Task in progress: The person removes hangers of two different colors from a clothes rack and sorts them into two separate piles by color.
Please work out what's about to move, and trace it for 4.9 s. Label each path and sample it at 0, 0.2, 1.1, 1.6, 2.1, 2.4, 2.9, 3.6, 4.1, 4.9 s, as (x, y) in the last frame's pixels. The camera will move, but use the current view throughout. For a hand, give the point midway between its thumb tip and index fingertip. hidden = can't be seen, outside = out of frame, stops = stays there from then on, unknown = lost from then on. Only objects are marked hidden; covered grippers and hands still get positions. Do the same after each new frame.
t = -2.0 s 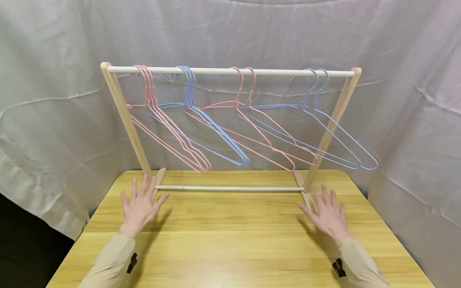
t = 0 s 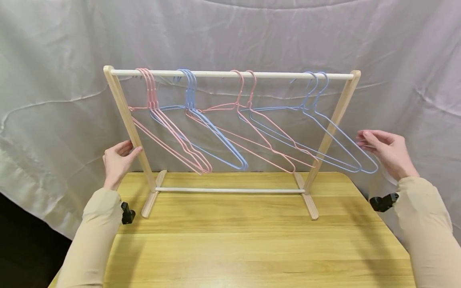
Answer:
blue wire hanger: (317, 130) (317, 130) (317, 130) (319, 125) (323, 119) (324, 117) (330, 120) (343, 133) (355, 144) (378, 168)
right hand: (361, 135) (351, 133) (344, 138) (347, 137) (351, 132) (353, 132) (358, 141) (365, 159) (372, 179) (386, 207)

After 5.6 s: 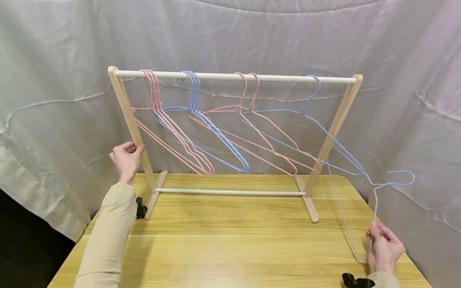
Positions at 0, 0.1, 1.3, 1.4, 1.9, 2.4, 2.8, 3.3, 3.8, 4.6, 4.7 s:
blue wire hanger: (357, 194) (353, 200) (343, 215) (343, 216) (342, 218) stops
blue wire hanger: (305, 133) (305, 133) (305, 133) (305, 133) (305, 133) (305, 133) (305, 133) (304, 133) (304, 133) (309, 126) (311, 125)
right hand: (372, 221) (369, 224) (358, 234) (357, 235) (358, 239) (364, 227) (371, 165) (339, 144) (337, 144) (342, 141) (342, 140)

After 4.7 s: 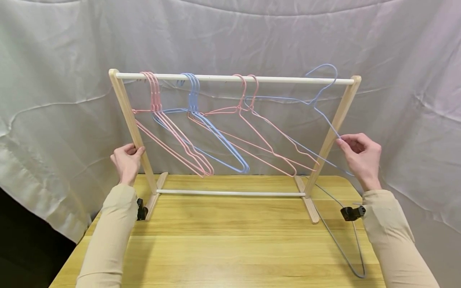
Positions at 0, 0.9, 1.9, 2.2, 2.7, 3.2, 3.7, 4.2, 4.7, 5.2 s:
blue wire hanger: (310, 126) (316, 137) (331, 162) (339, 172) (354, 182) (364, 185) (357, 198) (346, 208) (343, 211) (342, 212)
right hand: (341, 141) (345, 159) (353, 196) (356, 206) (365, 218) (372, 223) (371, 227) (360, 231) stops

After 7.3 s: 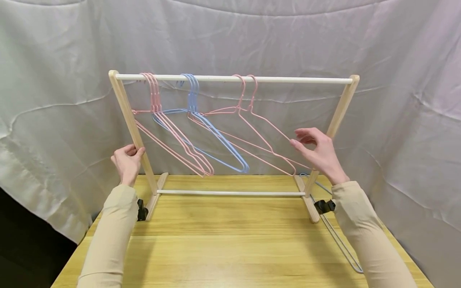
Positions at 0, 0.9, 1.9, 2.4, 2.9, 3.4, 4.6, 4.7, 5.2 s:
pink wire hanger: (256, 132) (255, 132) (261, 127) (268, 128) (276, 123) (274, 136) (250, 196) (247, 199) (238, 219)
right hand: (295, 138) (287, 139) (295, 137) (303, 140) (312, 138) (311, 149) (286, 197) (284, 200) (274, 217)

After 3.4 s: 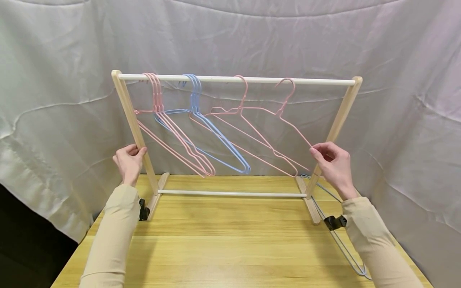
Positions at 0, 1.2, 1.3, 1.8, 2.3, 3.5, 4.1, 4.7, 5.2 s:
pink wire hanger: (276, 137) (251, 197) (249, 200) (240, 219) (234, 230) (231, 240) stops
right hand: (313, 150) (287, 198) (285, 201) (275, 218) (271, 229) (266, 239) (266, 239) (267, 227) (296, 152)

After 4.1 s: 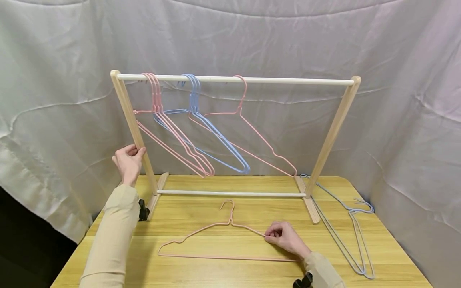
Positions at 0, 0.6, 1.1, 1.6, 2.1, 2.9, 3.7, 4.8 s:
pink wire hanger: (242, 134) (242, 134) (242, 134) (242, 134) (242, 134) (248, 127) (255, 160) (242, 214)
right hand: (265, 239) (267, 227) (295, 152) (267, 146) (267, 147) (275, 143) (283, 174) (273, 217)

